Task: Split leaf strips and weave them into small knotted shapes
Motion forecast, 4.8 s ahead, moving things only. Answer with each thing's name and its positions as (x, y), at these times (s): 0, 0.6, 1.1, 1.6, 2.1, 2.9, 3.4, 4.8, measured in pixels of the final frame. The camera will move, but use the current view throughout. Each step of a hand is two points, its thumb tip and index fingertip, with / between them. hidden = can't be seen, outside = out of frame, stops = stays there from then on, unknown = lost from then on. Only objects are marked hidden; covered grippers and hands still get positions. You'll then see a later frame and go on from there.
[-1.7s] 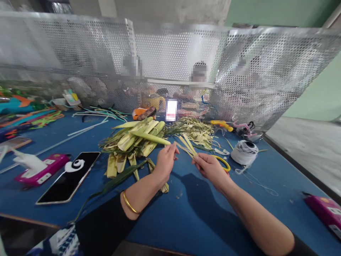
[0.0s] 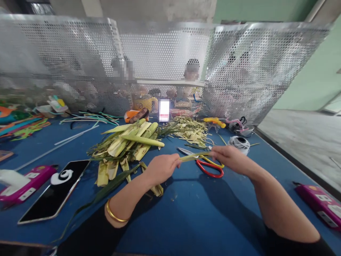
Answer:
bundle of thin leaf strips: (191, 157) (166, 139) (158, 137) (169, 149) (178, 161) (173, 148) (186, 158) (183, 150)
left hand: (179, 160)/(177, 169) (170, 146)/(173, 151) (164, 143)/(167, 148) (175, 150)/(180, 155) (185, 160)/(190, 169) (177, 154)/(177, 160) (184, 160)/(183, 171) (180, 156)/(180, 167)
right hand: (209, 152)/(215, 161) (206, 142)/(205, 145) (215, 127)/(213, 129) (197, 146)/(197, 151) (194, 148)/(193, 152) (193, 147)/(194, 147) (189, 145)/(193, 150) (188, 140)/(191, 143)

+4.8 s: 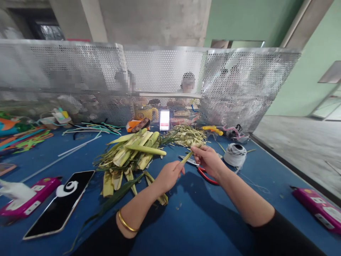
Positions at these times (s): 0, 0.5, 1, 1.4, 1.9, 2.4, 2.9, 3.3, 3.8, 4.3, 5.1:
bundle of thin leaf strips: (186, 159) (183, 157) (178, 153) (177, 153) (170, 160) (170, 157) (168, 157) (163, 158) (173, 153) (191, 163) (192, 162)
left hand: (183, 164)/(183, 175) (180, 164)/(179, 173) (176, 159)/(176, 168) (176, 160)/(175, 168) (171, 156)/(173, 160) (170, 154)/(172, 160) (169, 153)/(170, 159) (162, 154)/(164, 156) (176, 157)/(175, 165) (188, 165)/(191, 179) (192, 160)/(192, 171)
right hand: (190, 148)/(193, 151) (215, 138)/(214, 140) (194, 143)/(193, 144) (201, 128)/(199, 133) (204, 141)/(200, 134) (179, 166)/(178, 165) (180, 156)/(182, 159) (189, 131)/(190, 130) (189, 143)/(189, 143) (199, 153)/(201, 155) (193, 160)/(196, 162)

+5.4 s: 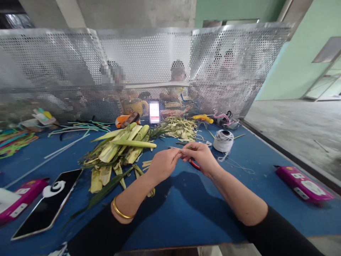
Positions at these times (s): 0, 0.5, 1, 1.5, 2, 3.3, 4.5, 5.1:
bundle of thin leaf strips: (178, 152) (168, 146) (171, 149) (172, 152) (173, 153) (163, 178) (154, 168) (154, 169)
red and yellow scissors: (193, 162) (193, 162) (193, 162) (193, 162) (193, 162) (193, 162) (197, 190) (193, 176)
length of white thread: hidden hidden hidden hidden hidden (193, 159) (167, 182) (168, 182)
left hand: (180, 155)/(180, 162) (167, 150)/(169, 156) (169, 154)/(171, 159) (170, 156)/(172, 162) (171, 156)/(173, 163) (180, 164)/(176, 169) (168, 151)/(165, 156) (167, 152)/(168, 156)
right hand: (180, 151)/(182, 153) (199, 154)/(199, 153) (203, 161)/(200, 161) (215, 156)/(213, 157) (214, 154)/(214, 155) (170, 199)/(172, 202) (200, 186)/(189, 185) (183, 170)/(187, 181)

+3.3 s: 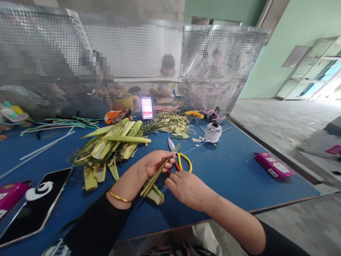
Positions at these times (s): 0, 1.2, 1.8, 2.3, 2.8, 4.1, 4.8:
bundle of thin leaf strips: (161, 169) (151, 162) (151, 162) (151, 130) (153, 135) (159, 136) (138, 148)
red and yellow scissors: (178, 159) (194, 176) (189, 166) (194, 168) stops
length of white thread: (188, 151) (165, 174) (165, 174) (157, 157) (156, 161) (157, 162) (151, 161)
left hand: (176, 156)/(173, 161) (164, 145)/(161, 149) (163, 146)/(164, 149) (151, 130)/(154, 138) (153, 138)/(156, 145) (156, 142)/(159, 150) (143, 133)/(146, 138)
right hand: (168, 188)/(170, 191) (197, 172)/(186, 173) (179, 160)/(183, 171) (194, 153)/(192, 154) (193, 136)/(191, 137) (177, 128)/(174, 130) (161, 134)/(157, 134)

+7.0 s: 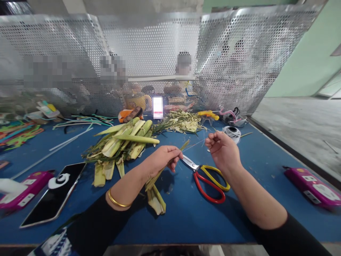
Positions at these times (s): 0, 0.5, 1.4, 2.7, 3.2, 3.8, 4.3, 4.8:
bundle of thin leaf strips: (166, 166) (178, 145) (179, 147) (180, 154) (177, 144) (178, 149) (168, 159) (176, 144)
length of white thread: (194, 145) (188, 143) (181, 155) hidden (181, 150) (178, 160) (179, 156) (180, 151)
left hand: (183, 152)/(182, 159) (179, 147)/(178, 155) (178, 150)/(179, 157) (180, 155)/(181, 160) (176, 147)/(178, 152) (176, 149)/(179, 156) (180, 161)/(180, 166) (174, 144)/(177, 150)
right hand: (214, 131)/(216, 136) (206, 137)/(205, 131) (182, 156)/(183, 163) (187, 154)/(187, 161) (185, 156)/(188, 165) (182, 169)/(182, 178) (189, 152)/(193, 163) (185, 152)/(186, 161)

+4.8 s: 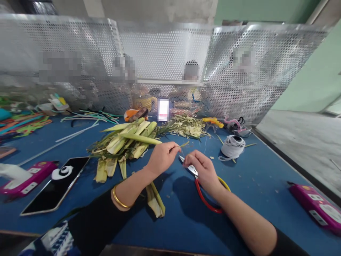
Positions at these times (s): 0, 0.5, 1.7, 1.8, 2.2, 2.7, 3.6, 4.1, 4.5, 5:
bundle of thin leaf strips: (180, 147) (190, 159) (172, 161) (174, 165) (184, 152) (174, 166) (171, 162) (172, 165) (182, 168) (171, 179)
left hand: (178, 147)/(180, 153) (189, 160)/(189, 167) (179, 164)/(179, 170) (183, 173)/(184, 180) (183, 152)/(183, 160) (184, 171)/(184, 177) (181, 151)/(184, 156) (183, 163)/(180, 167) (186, 171)/(183, 175) (186, 166)/(186, 169)
right hand: (189, 156)/(189, 165) (197, 149)/(199, 156) (185, 163)/(187, 171) (188, 161)/(190, 170) (192, 152)/(192, 156) (188, 160)/(191, 169) (192, 154)/(189, 161) (189, 160)/(188, 166) stops

